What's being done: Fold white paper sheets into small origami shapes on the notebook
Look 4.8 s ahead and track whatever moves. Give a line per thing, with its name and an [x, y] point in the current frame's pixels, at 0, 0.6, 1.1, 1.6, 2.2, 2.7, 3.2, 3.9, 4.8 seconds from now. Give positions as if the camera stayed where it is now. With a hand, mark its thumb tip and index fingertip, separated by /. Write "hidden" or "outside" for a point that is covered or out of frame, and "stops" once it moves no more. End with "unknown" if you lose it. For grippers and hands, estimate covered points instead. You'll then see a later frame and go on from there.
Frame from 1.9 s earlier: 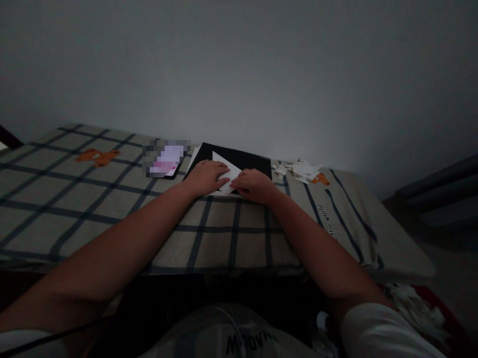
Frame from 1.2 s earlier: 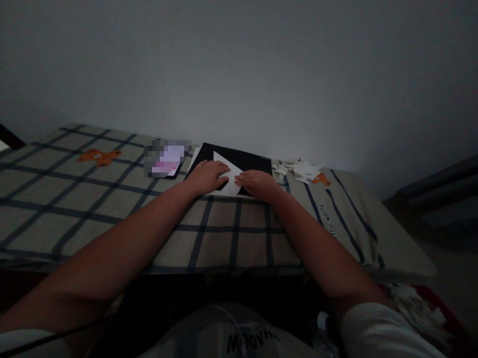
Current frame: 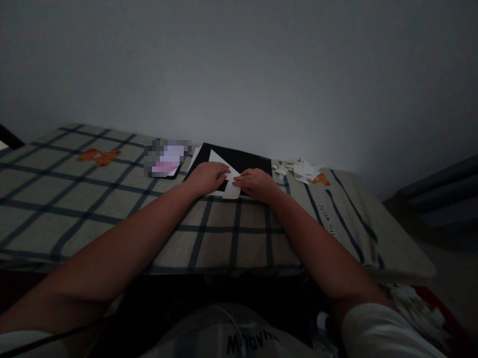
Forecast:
white paper sheet: [226, 168] [223, 169] [222, 172] [223, 172] [214, 162] stops
narrow white paper strip: [232, 190] [228, 193] [229, 193] [230, 194] [227, 197] [228, 197] [227, 197] [231, 200] [238, 188]

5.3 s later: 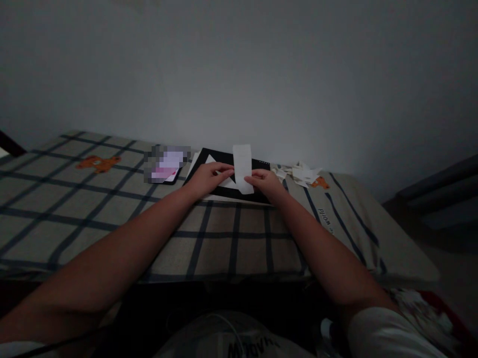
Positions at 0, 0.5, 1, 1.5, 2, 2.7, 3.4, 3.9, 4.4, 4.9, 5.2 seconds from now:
narrow white paper strip: [243, 168] [229, 165] [237, 178] [237, 179] [236, 181] [238, 177] [239, 175] [238, 174] [238, 175] [233, 177] [233, 178]
left hand: [233, 172]/[235, 171] [223, 167]/[223, 169] [231, 175]/[232, 176] [235, 180]/[233, 179] [234, 179]/[231, 180] [231, 174]/[228, 176] [230, 179]/[228, 181] [229, 173]/[228, 178] [233, 175]/[233, 174] [237, 177]/[225, 180] [238, 180]/[226, 180]
right hand: [245, 179]/[244, 177] [240, 186]/[236, 178] [243, 179]/[239, 178] [245, 175]/[244, 174] [245, 175]/[243, 174] [248, 172]/[247, 173] [248, 170]/[249, 171] [247, 173]/[248, 173] [243, 175]/[244, 175] [238, 178]/[236, 180] [238, 179]/[237, 181]

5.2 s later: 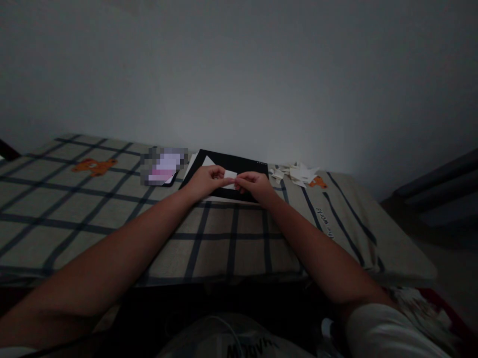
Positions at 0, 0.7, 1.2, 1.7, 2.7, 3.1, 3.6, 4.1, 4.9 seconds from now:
left hand: [236, 181]/[224, 182] [232, 178]/[227, 180] [231, 175]/[230, 175] [232, 180]/[230, 182] [231, 178]/[231, 178] [231, 178]/[231, 176] [231, 175]/[232, 172] [233, 181]/[233, 174] [236, 182]/[234, 183]

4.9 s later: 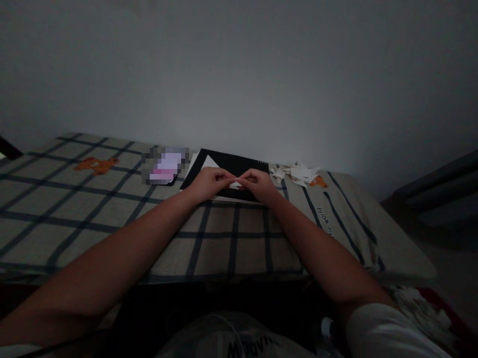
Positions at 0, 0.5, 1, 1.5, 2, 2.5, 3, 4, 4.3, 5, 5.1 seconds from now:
white paper sheet: [212, 165] [212, 165] [212, 165] [212, 165] [219, 176] [222, 174] [229, 180] [239, 172] stops
narrow white paper strip: [235, 183] [235, 180] [234, 181] [282, 170] [279, 173] hidden hidden hidden hidden hidden hidden
left hand: [237, 181]/[235, 182] [235, 178]/[232, 180] [234, 178]/[233, 165] [230, 176]/[232, 169] [227, 180]/[230, 177] [232, 191]/[235, 181] [228, 181]/[235, 171] [232, 197]/[237, 177] [232, 197]/[237, 179] [229, 197]/[235, 185] [229, 198]/[235, 183]
right hand: [237, 181]/[240, 182] [236, 182]/[239, 179] [237, 184]/[234, 181] [283, 172]/[282, 173] [279, 175]/[280, 175] [244, 186]/[241, 182] [244, 186]/[240, 187] [253, 181]/[252, 174] [252, 184]/[250, 181] [241, 196]/[239, 185] [242, 196]/[239, 186]

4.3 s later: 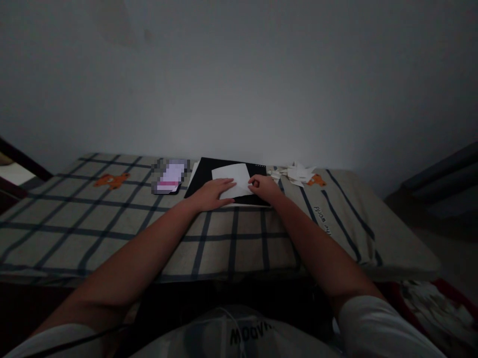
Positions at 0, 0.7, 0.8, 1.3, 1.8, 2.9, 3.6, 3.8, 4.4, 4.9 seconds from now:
white paper sheet: [233, 180] [231, 179] [231, 179] [232, 179] [231, 182] [231, 183] [232, 186] [231, 186] [234, 192] [232, 179]
left hand: [233, 201]/[236, 184] [230, 201]/[235, 189] [229, 202]/[235, 188] [229, 198]/[235, 189] [230, 196]/[234, 192] [225, 190]/[232, 185] [224, 184]/[219, 160] [223, 185]/[221, 162] [224, 184]/[221, 164] [223, 172]/[225, 169]
right hand: [251, 187]/[249, 184] [241, 200]/[239, 189] [242, 200]/[239, 190] [241, 198]/[239, 193] [243, 193]/[240, 194] [243, 193]/[240, 195] [245, 188]/[241, 173] [244, 189]/[241, 178] [244, 192]/[240, 183] [244, 182]/[247, 181]

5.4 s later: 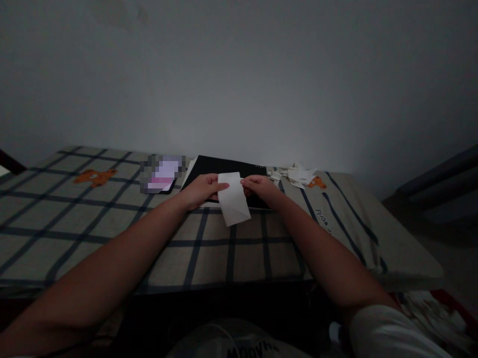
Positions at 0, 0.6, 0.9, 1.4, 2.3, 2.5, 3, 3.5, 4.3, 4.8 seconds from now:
white paper sheet: [234, 198] [233, 195] [233, 197] [231, 197] [231, 197] [232, 197] [234, 197] [235, 194] [232, 186] [231, 180]

